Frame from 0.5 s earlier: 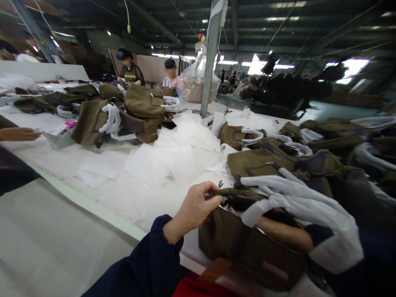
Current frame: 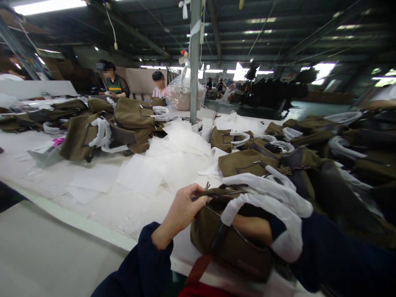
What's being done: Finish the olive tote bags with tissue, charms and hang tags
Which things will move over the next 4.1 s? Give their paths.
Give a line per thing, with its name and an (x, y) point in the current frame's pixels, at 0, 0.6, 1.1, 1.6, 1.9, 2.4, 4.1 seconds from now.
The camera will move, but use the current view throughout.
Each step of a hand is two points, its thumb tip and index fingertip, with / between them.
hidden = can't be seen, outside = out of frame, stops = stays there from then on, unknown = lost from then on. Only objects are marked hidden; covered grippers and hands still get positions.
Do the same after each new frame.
olive tote bag with wrapped handles: (232, 235) (219, 231) (226, 239) (226, 240) (215, 236) (222, 234) (227, 240)
crumpled beige stuffing paper: hidden (242, 222) (253, 234) (252, 229) (253, 224) (255, 217) hidden
dark strap with clasp and white wrap: hidden hidden hidden (212, 187) (212, 187) (200, 176) hidden
left hand: (208, 198)/(207, 199) (206, 195)/(201, 186) (235, 213)/(233, 209) (256, 252)/(258, 220) (193, 186)/(194, 181) (189, 182)/(190, 179) unknown

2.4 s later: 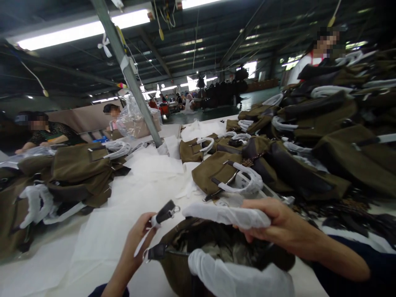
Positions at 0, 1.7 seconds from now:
olive tote bag with wrapped handles: (217, 260) (222, 268)
right hand: (241, 228)/(245, 234) (241, 204)/(231, 197)

